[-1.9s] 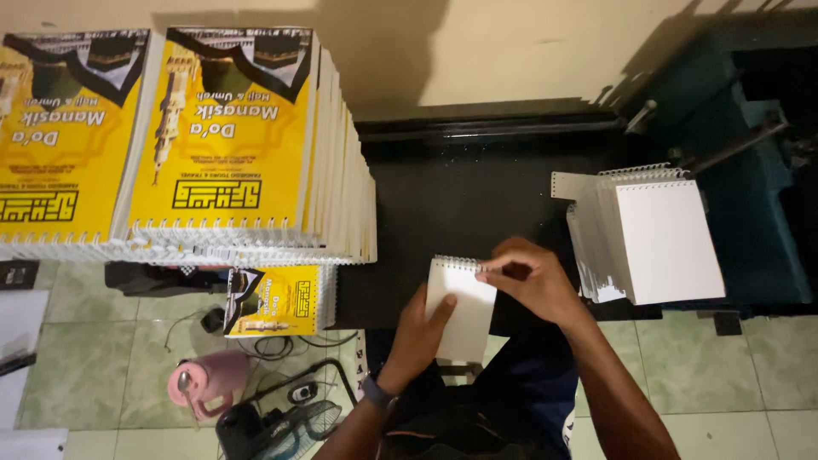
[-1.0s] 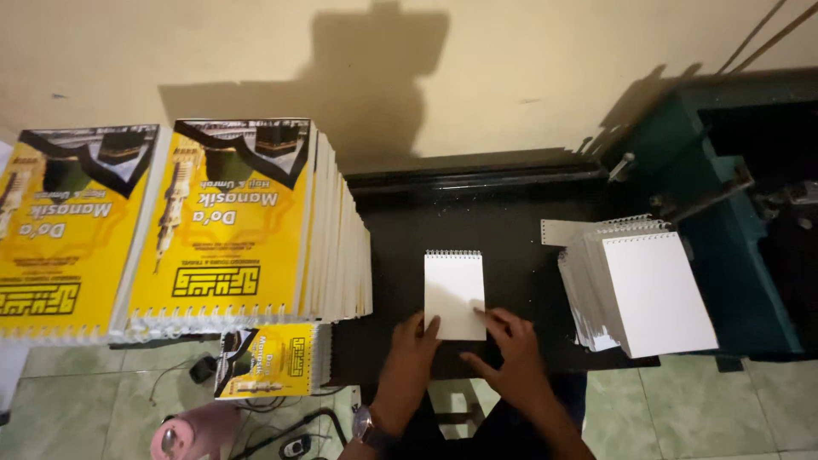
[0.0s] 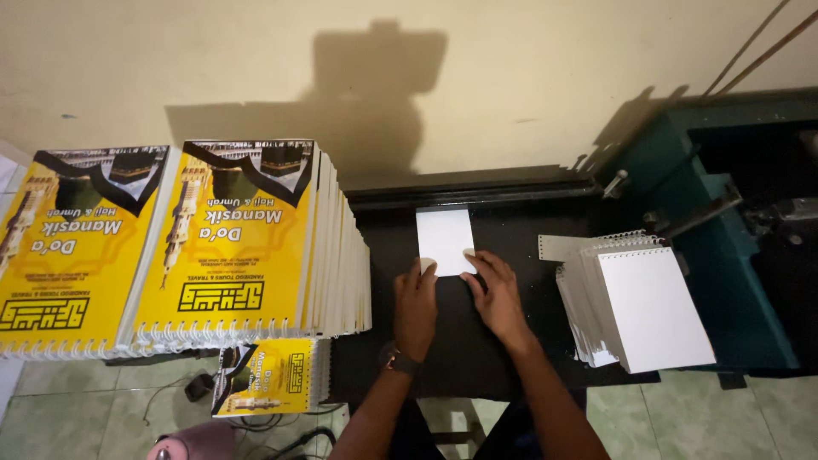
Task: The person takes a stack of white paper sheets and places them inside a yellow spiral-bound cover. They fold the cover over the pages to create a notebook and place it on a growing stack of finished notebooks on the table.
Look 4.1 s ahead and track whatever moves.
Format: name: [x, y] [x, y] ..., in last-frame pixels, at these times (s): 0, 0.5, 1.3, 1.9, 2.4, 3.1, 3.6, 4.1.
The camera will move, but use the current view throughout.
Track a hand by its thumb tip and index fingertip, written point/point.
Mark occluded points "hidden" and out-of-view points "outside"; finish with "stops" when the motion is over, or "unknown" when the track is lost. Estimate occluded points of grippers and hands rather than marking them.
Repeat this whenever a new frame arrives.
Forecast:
small spiral notebook with yellow cover and white pages: [445, 241] [445, 241] [444, 240] [445, 239] [448, 239] [484, 338] [499, 363] [494, 394]
left hand: [435, 287]/[435, 271] [434, 283]/[436, 272] [433, 285]/[437, 271] [434, 282]/[437, 269] [431, 285]/[430, 266] [435, 338]/[435, 315] [465, 367]/[452, 355] [449, 386]/[448, 378]
right hand: [464, 282]/[465, 262] [465, 283]/[467, 262] [466, 285]/[467, 266] [467, 284]/[467, 267] [451, 273]/[478, 253] [516, 338]/[506, 318] [516, 365]/[527, 360] [511, 401]/[525, 395]

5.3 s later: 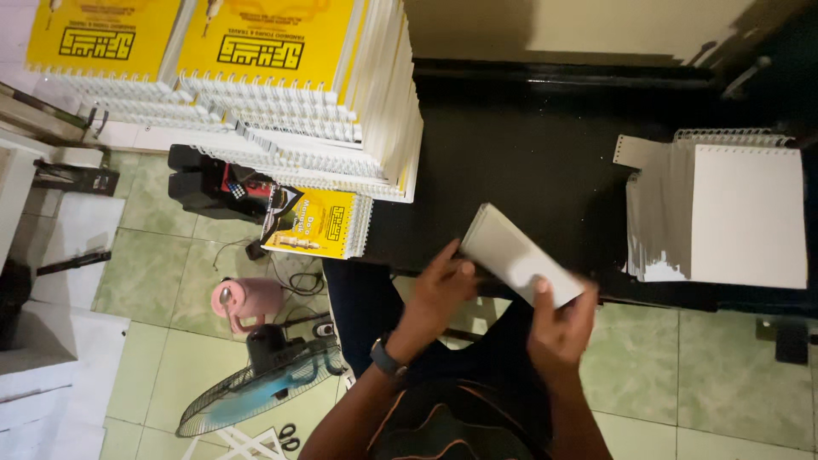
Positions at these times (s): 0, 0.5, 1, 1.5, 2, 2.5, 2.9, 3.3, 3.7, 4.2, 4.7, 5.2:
small spiral notebook with yellow cover and white pages: [520, 256] [471, 276] [474, 290] [477, 301] [474, 285] [294, 252] [307, 221] [309, 220] [303, 218] [310, 216] [310, 221] [313, 224]
left hand: [468, 272]/[456, 249] [459, 266]/[499, 268] [463, 278]/[512, 288] [467, 290]/[510, 322] [432, 282]/[439, 261] [252, 241]/[244, 215] [264, 203]/[284, 203] [258, 194]/[274, 196] [241, 191]/[271, 198] [258, 193]/[277, 194] [242, 236]/[272, 230] [251, 246]/[271, 239]
right hand: [536, 292]/[551, 285] [502, 321]/[507, 272] [595, 266]/[584, 255] [528, 274]/[512, 259] [519, 282]/[519, 266] [346, 254]/[357, 238] [316, 230]/[360, 213] [307, 228]/[355, 207] [304, 266]/[369, 205] [301, 252]/[356, 193] [336, 261]/[363, 195] [336, 264]/[366, 199]

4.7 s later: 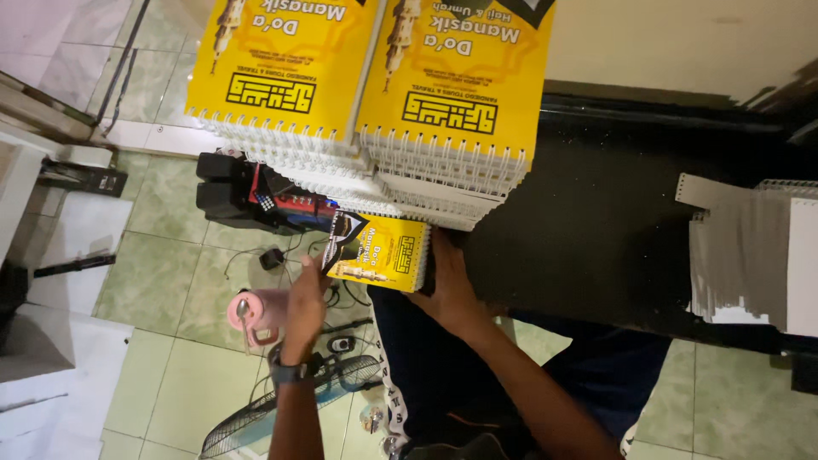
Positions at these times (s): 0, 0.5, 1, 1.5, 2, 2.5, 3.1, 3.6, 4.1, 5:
small spiral notebook with yellow cover and white pages: [376, 250] [374, 252] [374, 251] [375, 248] [378, 249] [380, 248] [394, 250] stops
small spiral notebook with white pages: [804, 264] [804, 264] [804, 264] [804, 264] [804, 264] [804, 264] [804, 264] [746, 283] [560, 308] [550, 248]
left hand: [314, 267]/[335, 258] [314, 274]/[327, 265] [353, 289]/[337, 262] [355, 286]/[335, 256] [352, 293]/[294, 256] [327, 275]/[303, 281] [333, 300]/[304, 292] [536, 344]/[524, 317] [570, 298]/[572, 289] [572, 252]/[554, 215]
right hand: [404, 293]/[434, 227] [405, 296]/[433, 230] [402, 295]/[431, 227] [406, 292]/[435, 229] [411, 294]/[436, 234] [412, 299]/[436, 231] [549, 267]/[595, 229] [737, 301]/[749, 268] [635, 302]/[650, 259] [593, 221]/[592, 212]

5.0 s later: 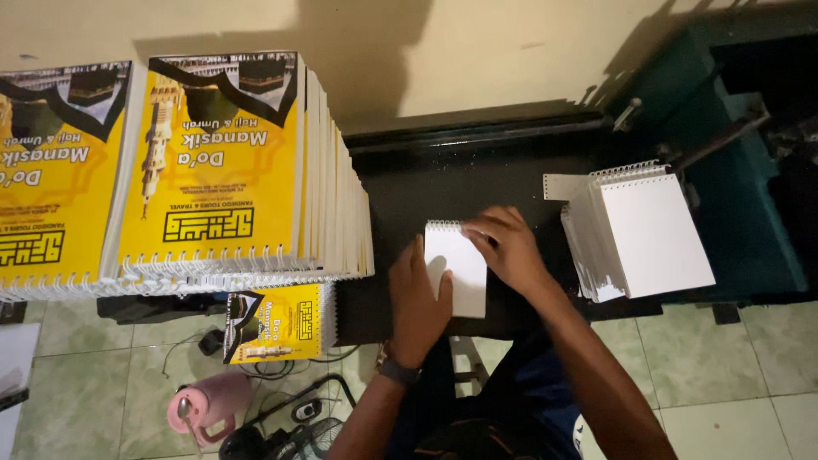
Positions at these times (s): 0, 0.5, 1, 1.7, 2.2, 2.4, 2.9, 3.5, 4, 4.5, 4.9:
small spiral notebook with white pages: [455, 270] [452, 262] [447, 182] [449, 182] [449, 183] [449, 182] [451, 177] [457, 213] [482, 281] stops
left hand: [450, 280]/[429, 248] [441, 316]/[441, 293] [441, 225]/[439, 203] [439, 228]/[438, 206] [441, 229]/[440, 210] [441, 227]/[443, 216] [442, 221]/[438, 204] [439, 270]/[430, 240] [440, 281]/[435, 272] [442, 277]/[442, 275] [447, 277]/[441, 274]
right hand: [467, 244]/[463, 237] [469, 311]/[473, 269] [466, 231]/[462, 206] [464, 225]/[466, 203] [467, 229]/[468, 206] [466, 227]/[467, 204] [466, 224]/[467, 202] [462, 246]/[470, 224] [499, 280]/[502, 268] stops

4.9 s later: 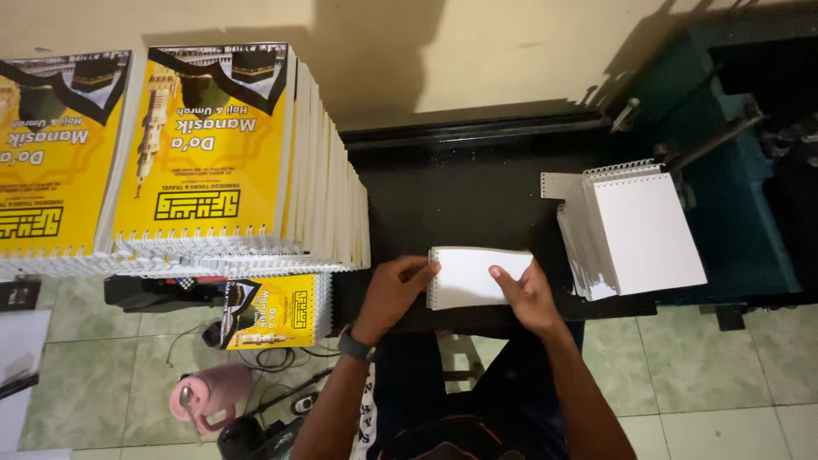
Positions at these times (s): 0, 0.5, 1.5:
left hand: [439, 271]/[434, 268] [434, 276]/[430, 272] [440, 295]/[437, 292]

